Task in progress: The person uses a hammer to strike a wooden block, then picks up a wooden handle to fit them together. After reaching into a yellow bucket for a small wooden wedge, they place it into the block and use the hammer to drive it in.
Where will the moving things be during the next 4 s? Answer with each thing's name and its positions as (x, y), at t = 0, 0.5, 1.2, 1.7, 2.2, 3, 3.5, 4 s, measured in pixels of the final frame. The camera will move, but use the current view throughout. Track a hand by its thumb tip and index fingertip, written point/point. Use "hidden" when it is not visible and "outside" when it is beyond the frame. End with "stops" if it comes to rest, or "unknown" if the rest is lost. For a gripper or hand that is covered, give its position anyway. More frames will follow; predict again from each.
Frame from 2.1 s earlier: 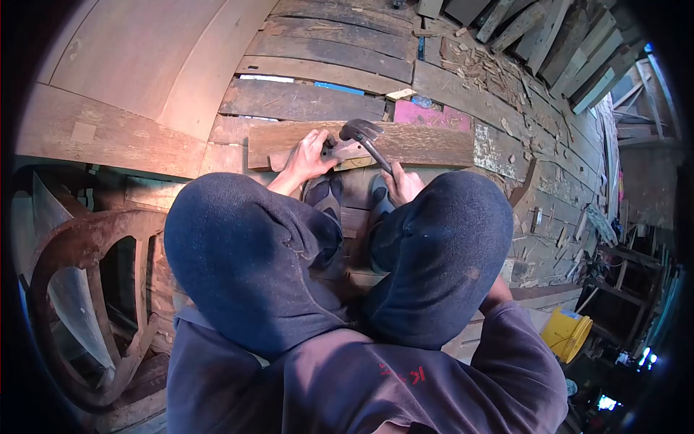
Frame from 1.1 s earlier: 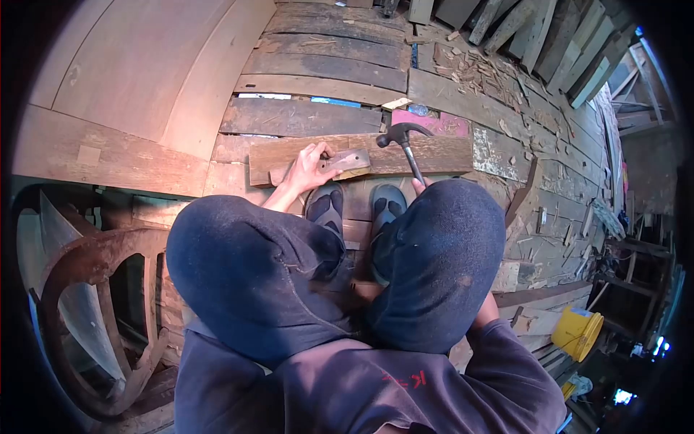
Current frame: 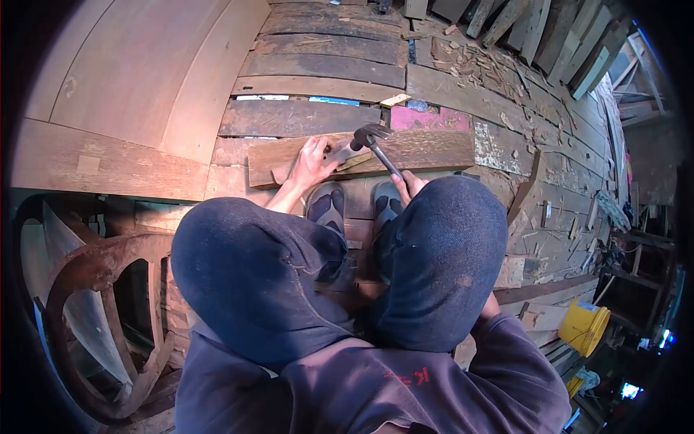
claw hammer: (382, 155) (367, 149) (365, 155) (369, 147) (369, 137) (369, 138) (372, 135) (374, 127)
right hand: (394, 172)/(403, 180) (380, 167)/(390, 169) (379, 172)/(390, 176) (379, 167)/(389, 173) (377, 158)/(386, 162) (377, 157)/(386, 165) (379, 159)/(389, 167) (382, 144)/(395, 163)

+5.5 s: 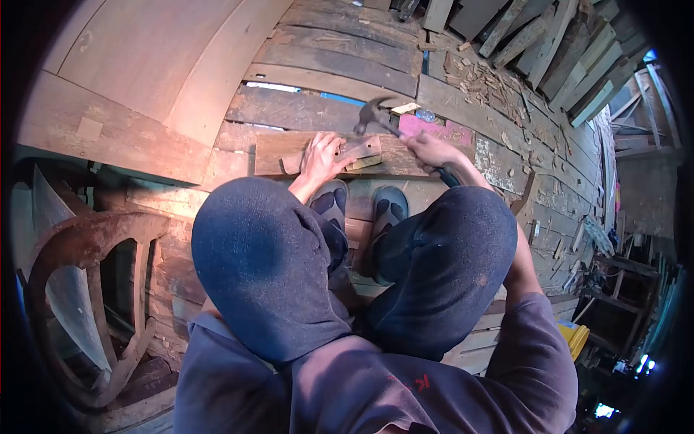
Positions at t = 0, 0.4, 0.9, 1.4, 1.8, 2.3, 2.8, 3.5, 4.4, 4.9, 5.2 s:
claw hammer: (393, 129) (393, 134) (389, 120) (373, 132) (372, 136) (372, 145) (379, 154) (394, 154) (460, 169) stops
wooden handle with block head: (332, 155) (333, 156) (332, 156) (332, 156) (333, 155) (331, 156) (332, 155) (333, 157) (347, 149) stops
left hand: (351, 159)/(342, 140) (352, 159)/(343, 140) (350, 160)/(342, 141) (350, 159)/(340, 141) (350, 162)/(337, 143) (349, 161)/(339, 144) (348, 161)/(337, 142) (347, 160)/(337, 139) (367, 145)/(359, 135) (363, 121)/(356, 127) (354, 118)/(357, 124)
right hand: (400, 136)/(415, 155) (395, 142)/(412, 159) (396, 133)/(409, 145) (395, 142)/(408, 151) (392, 155)/(404, 163) (392, 166)/(402, 168) (391, 171)/(402, 172) (390, 172)/(401, 173) (433, 214)/(432, 220) (431, 216)/(430, 222) (430, 220)/(430, 225)

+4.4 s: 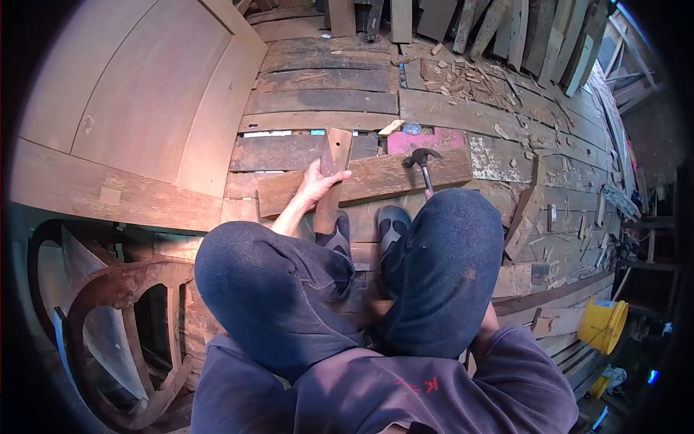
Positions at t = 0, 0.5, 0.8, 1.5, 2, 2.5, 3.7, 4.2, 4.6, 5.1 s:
claw hammer: (426, 176) (425, 176) (424, 177) (424, 176) (434, 180) (460, 205) stops
wooden handle with block head: (332, 180) (335, 181) (331, 181) (319, 179) (317, 172) (341, 104) (375, 98) (374, 103) (388, 107) (376, 102)
left hand: (348, 173)/(342, 165) (337, 152)/(336, 158) (328, 152)/(336, 156) (326, 163)/(336, 155) (327, 152)/(327, 151) (363, 123)/(360, 67) (414, 129)/(393, 80) (423, 110)/(377, 115) (403, 129)/(405, 109) (394, 115)/(388, 103)
right hand: (434, 224)/(436, 230) (433, 226)/(435, 231) (433, 230)/(435, 234) (435, 231)/(437, 235) (435, 232)/(438, 236) (481, 173)/(481, 171) (454, 73)/(452, 97) (457, 64)/(460, 98) (467, 58)/(473, 90) (467, 65)/(472, 87)

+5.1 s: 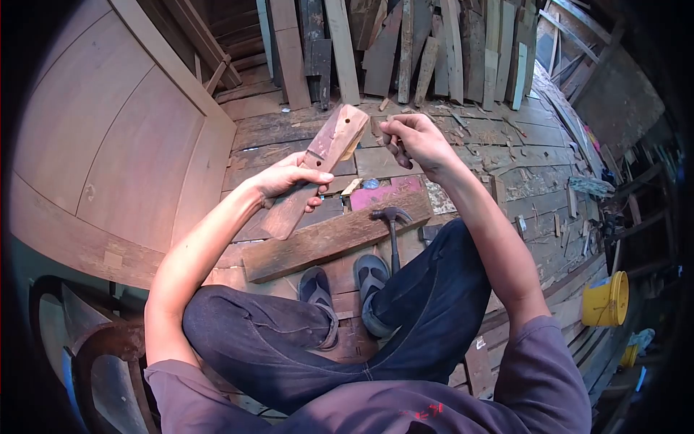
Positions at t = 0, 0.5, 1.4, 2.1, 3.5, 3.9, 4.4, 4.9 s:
wooden handle with block head: (317, 170) (325, 170) (334, 168) (333, 161) (335, 178) (334, 181) (330, 186) (328, 189)
left hand: (329, 177)/(327, 169) (330, 185)/(331, 180) (354, 180)/(347, 143) (343, 177)/(351, 156) (340, 190)/(349, 178) (337, 190)/(349, 177) (338, 159)/(330, 195) (333, 159)/(332, 197)
right hand: (378, 125)/(385, 141) (369, 143)/(371, 149) (362, 142)/(363, 148) (390, 153)/(383, 144) (381, 149)/(385, 141) (377, 146)/(379, 133) (364, 144)/(373, 144) (368, 149)/(368, 148)

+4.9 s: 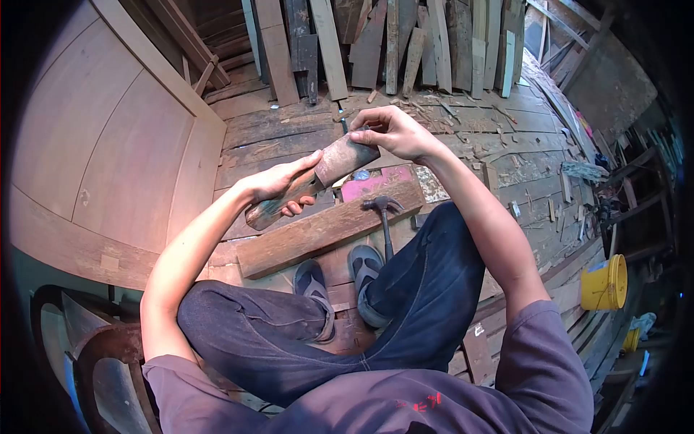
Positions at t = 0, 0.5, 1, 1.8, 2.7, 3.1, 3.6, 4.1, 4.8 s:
wooden handle with block head: (314, 178) (320, 187) (319, 181) (316, 169) (317, 170) (319, 169) (321, 169) (320, 170) (324, 161)
left hand: (317, 148)/(319, 187) (328, 152)/(324, 208) (334, 163)/(316, 199) (336, 177)/(306, 164) (334, 176)/(309, 166) (330, 172)/(302, 168) (332, 173)/(309, 165) (332, 174)/(306, 171) (339, 175)/(313, 151)
right hand: (352, 136)/(352, 136) (353, 141)/(360, 141) (356, 149)/(364, 144) (358, 167)/(357, 158) (358, 173)/(356, 155) (363, 163)/(357, 148) (365, 160)/(356, 150) (357, 166)/(361, 147) (362, 160)/(367, 144)

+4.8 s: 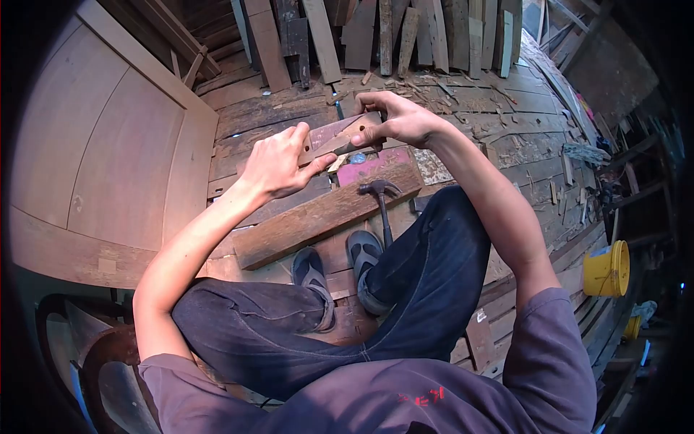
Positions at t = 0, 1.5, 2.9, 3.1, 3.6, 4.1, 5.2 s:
wooden handle with block head: (312, 146) (317, 167) (302, 146) (302, 133) (305, 149) (307, 149) (298, 142)
left hand: (330, 161)/(302, 137) (333, 156)/(316, 175) (273, 125)/(324, 165) (312, 150)/(301, 149) (303, 142)/(294, 174) (297, 147)/(291, 173) (316, 140)/(293, 162)
right hand: (353, 144)/(358, 127) (342, 132)/(349, 144) (331, 121)/(353, 113) (329, 106)/(351, 103) (342, 127)/(337, 117) (337, 131)/(342, 107) (338, 108)/(346, 127)

